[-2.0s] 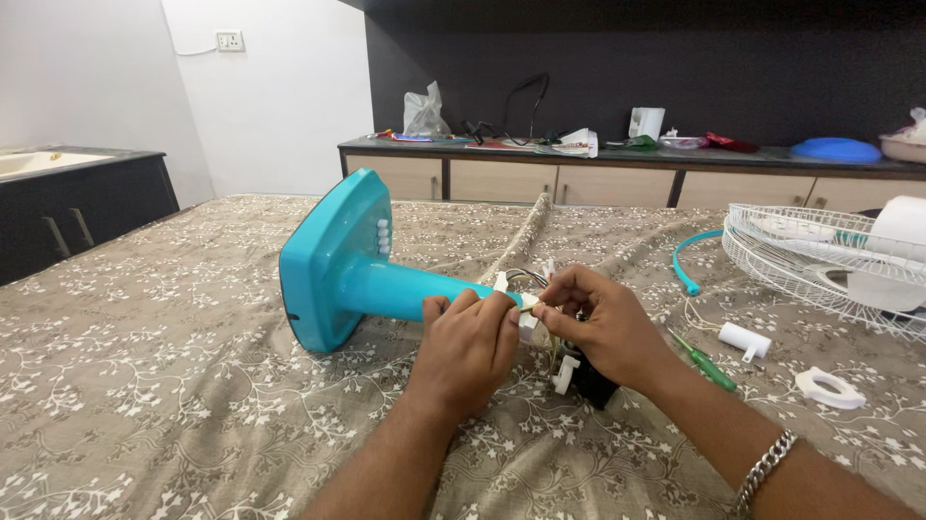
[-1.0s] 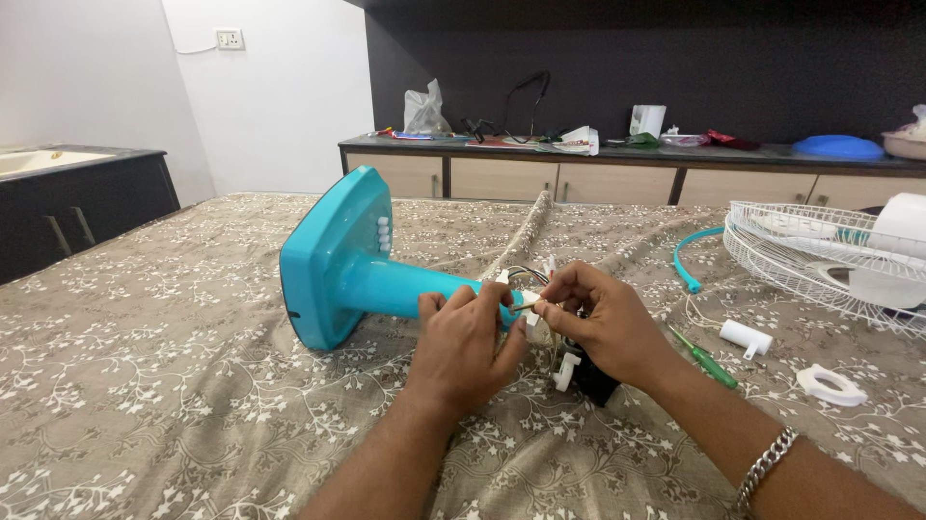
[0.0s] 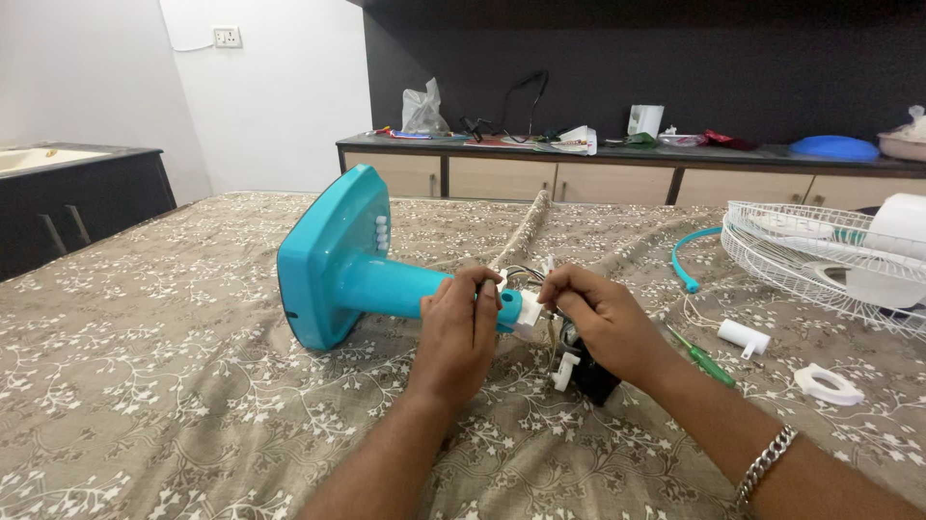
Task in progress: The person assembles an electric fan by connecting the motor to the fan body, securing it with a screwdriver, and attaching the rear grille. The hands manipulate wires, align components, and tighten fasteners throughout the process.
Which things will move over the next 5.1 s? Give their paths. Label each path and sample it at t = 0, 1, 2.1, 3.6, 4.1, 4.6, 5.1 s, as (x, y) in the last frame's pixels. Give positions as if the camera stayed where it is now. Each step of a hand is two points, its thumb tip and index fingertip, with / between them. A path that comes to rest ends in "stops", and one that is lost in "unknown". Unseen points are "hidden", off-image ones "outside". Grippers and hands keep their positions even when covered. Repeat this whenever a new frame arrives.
left hand: (491, 286)/(499, 284) (515, 312)/(512, 299) (485, 267)/(493, 296) (500, 357)/(505, 337) (484, 329)/(504, 348) (481, 344)/(489, 360) (486, 344)/(487, 356)
right hand: (556, 295)/(545, 300) (528, 304)/(517, 309) (534, 298)/(529, 289) (509, 337)/(499, 352) (509, 339)/(493, 349) (552, 283)/(544, 289) (536, 275)/(531, 279)

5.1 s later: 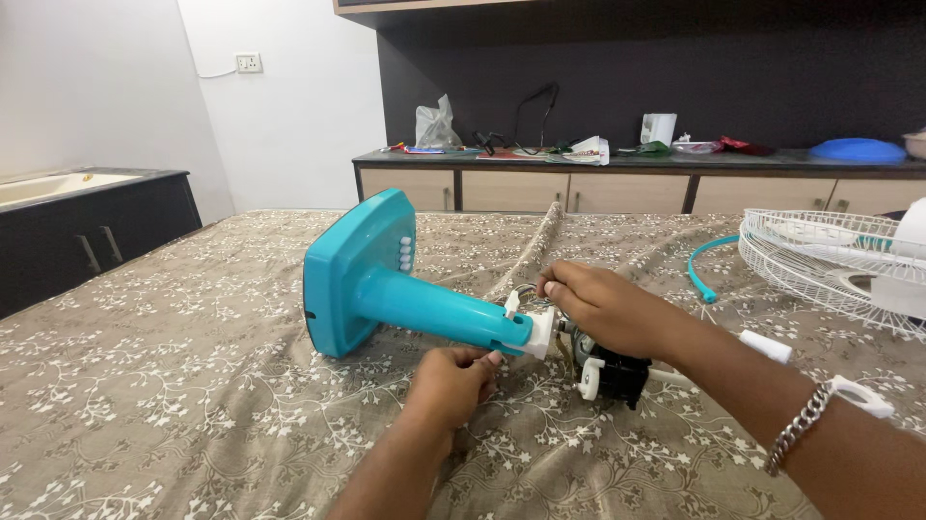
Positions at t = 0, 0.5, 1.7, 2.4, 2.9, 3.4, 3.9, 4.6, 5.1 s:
left hand: (501, 354)/(502, 366) (500, 352)/(494, 370) (515, 355)/(525, 335) (509, 350)/(511, 343) (504, 348)/(513, 346) (503, 351)/(515, 340) (508, 337)/(516, 336) (507, 310)/(514, 321) (510, 302)/(516, 318)
right hand: (548, 286)/(544, 290) (547, 249)/(535, 265) (536, 302)/(528, 299) (537, 312)/(521, 303) (539, 316)/(523, 306) (538, 315)/(524, 303) (540, 318)/(530, 308) (547, 302)/(524, 299) (533, 320)/(526, 306)

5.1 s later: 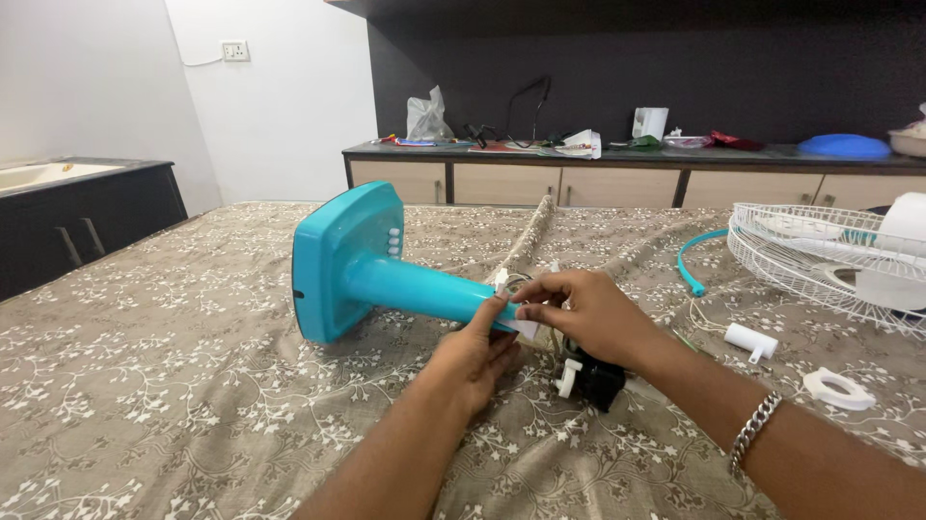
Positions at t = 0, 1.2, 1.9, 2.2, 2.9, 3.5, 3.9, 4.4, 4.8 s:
turquoise fan stand with base: (379, 276) (360, 299) (359, 299) (358, 299) (355, 295) (360, 275) (374, 277) (368, 290) (368, 288)
left hand: (500, 296)/(506, 312) (506, 314)/(509, 307) (507, 313)/(508, 307) (505, 311)/(509, 305) (501, 314)/(505, 307) (482, 310)/(497, 315) (487, 309)/(510, 322) (493, 313)/(508, 324) (497, 322)/(503, 327)
right hand: (523, 314)/(516, 299) (529, 302)/(521, 288) (527, 293)/(516, 280) (524, 310)/(515, 283) (520, 306)/(524, 297) (511, 324)/(506, 302) (520, 323)/(518, 309) (521, 328)/(512, 306) (540, 318)/(531, 317)

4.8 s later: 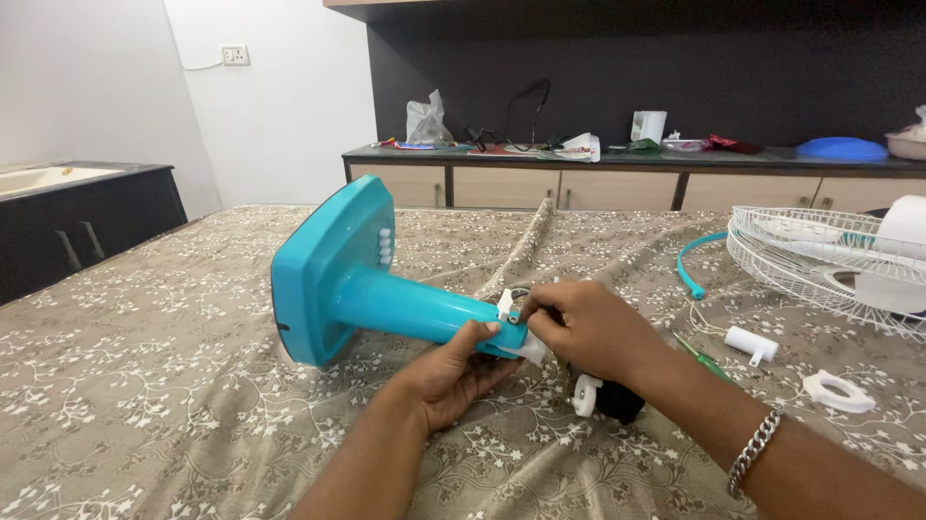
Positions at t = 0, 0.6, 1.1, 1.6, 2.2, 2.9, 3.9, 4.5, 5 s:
right hand: (537, 319)/(529, 318) (517, 324)/(508, 304) (515, 322)/(535, 320) (517, 322)/(530, 294) (519, 316)/(534, 291) (518, 321)/(497, 289) (496, 302)/(532, 298) (500, 313)/(499, 297) (506, 317)/(475, 290)

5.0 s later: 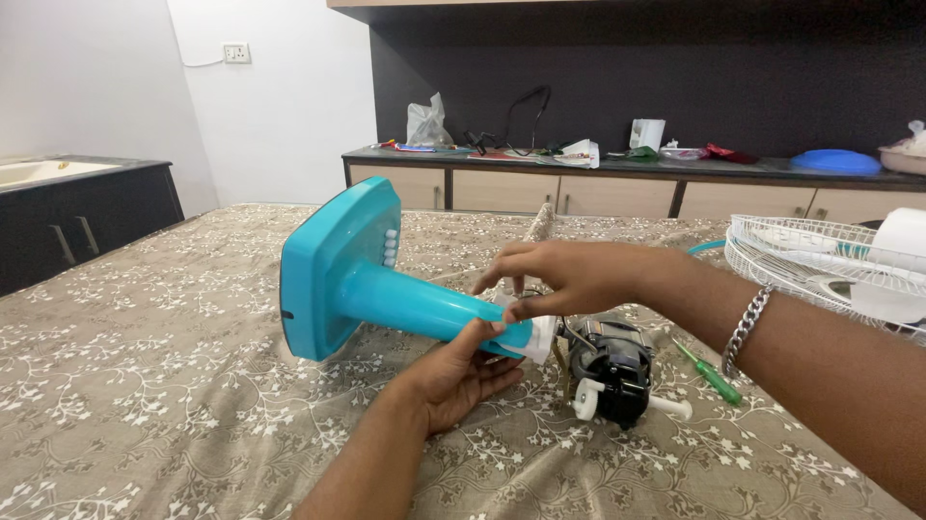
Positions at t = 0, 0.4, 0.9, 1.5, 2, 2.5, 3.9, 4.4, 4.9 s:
turquoise fan stand with base: (370, 287) (373, 288) (374, 286) (378, 287) (378, 282) (374, 291) (383, 257) (360, 207) (324, 293)
black and metal fan motor: (611, 370) (611, 370) (611, 370) (611, 370) (611, 370) (611, 370) (619, 342) (618, 300) (646, 334)
small metal bolt: hidden hidden hidden hidden hidden hidden hidden (523, 248) (529, 290)
left hand: (498, 323)/(506, 332) (500, 324)/(510, 330) (498, 327)/(508, 333) (498, 324)/(508, 332) (501, 322)/(507, 333) (504, 322)/(503, 321) (492, 287)/(496, 284) (493, 232)/(451, 219) (491, 274)/(477, 266)
right hand: (509, 322)/(478, 294) (517, 317)/(484, 300) (515, 318)/(524, 310) (511, 322)/(498, 314) (524, 325)/(496, 302) (497, 298)/(509, 289) (609, 380)/(620, 331) (620, 280)/(622, 234) (625, 292)/(581, 279)

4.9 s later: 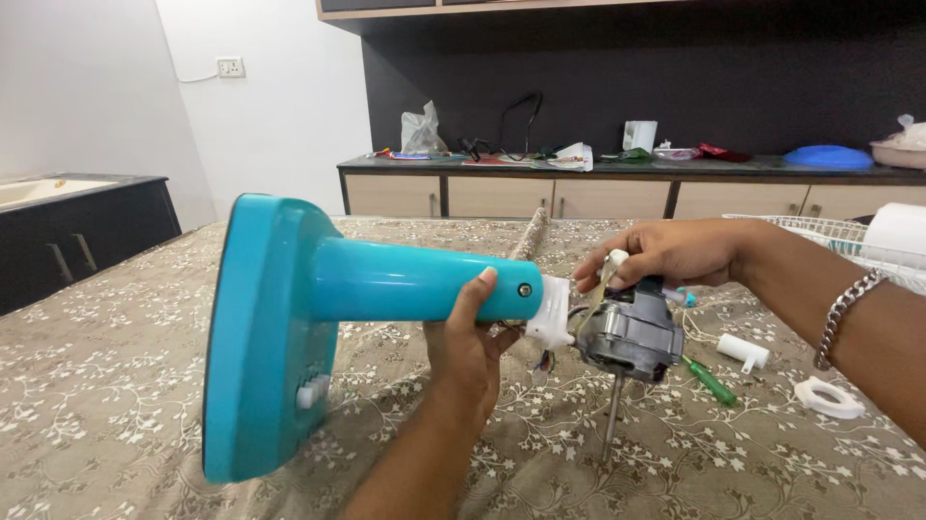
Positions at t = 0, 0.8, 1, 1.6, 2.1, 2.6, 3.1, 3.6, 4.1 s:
turquoise fan stand with base: (321, 300) (340, 302) (338, 301) (331, 300) (334, 306) stops
black and metal fan motor: (629, 331) (620, 348) (612, 352) stops
green screwdriver: (703, 376) (703, 376) (703, 376) (700, 344) (645, 252) (566, 270) stops
small metal bolt: (524, 290) (526, 308) stops
left hand: (485, 276)/(472, 268) (495, 295)/(495, 297) (486, 294)/(499, 302) (483, 301)/(485, 300) stops
right hand: (620, 289)/(577, 277) (600, 291)/(593, 285) (630, 309)/(660, 304) (700, 352)/(719, 356) (662, 228)/(645, 251) (570, 264)/(568, 259) (572, 268)/(571, 260) (566, 269)/(557, 252) (557, 277)/(542, 231)

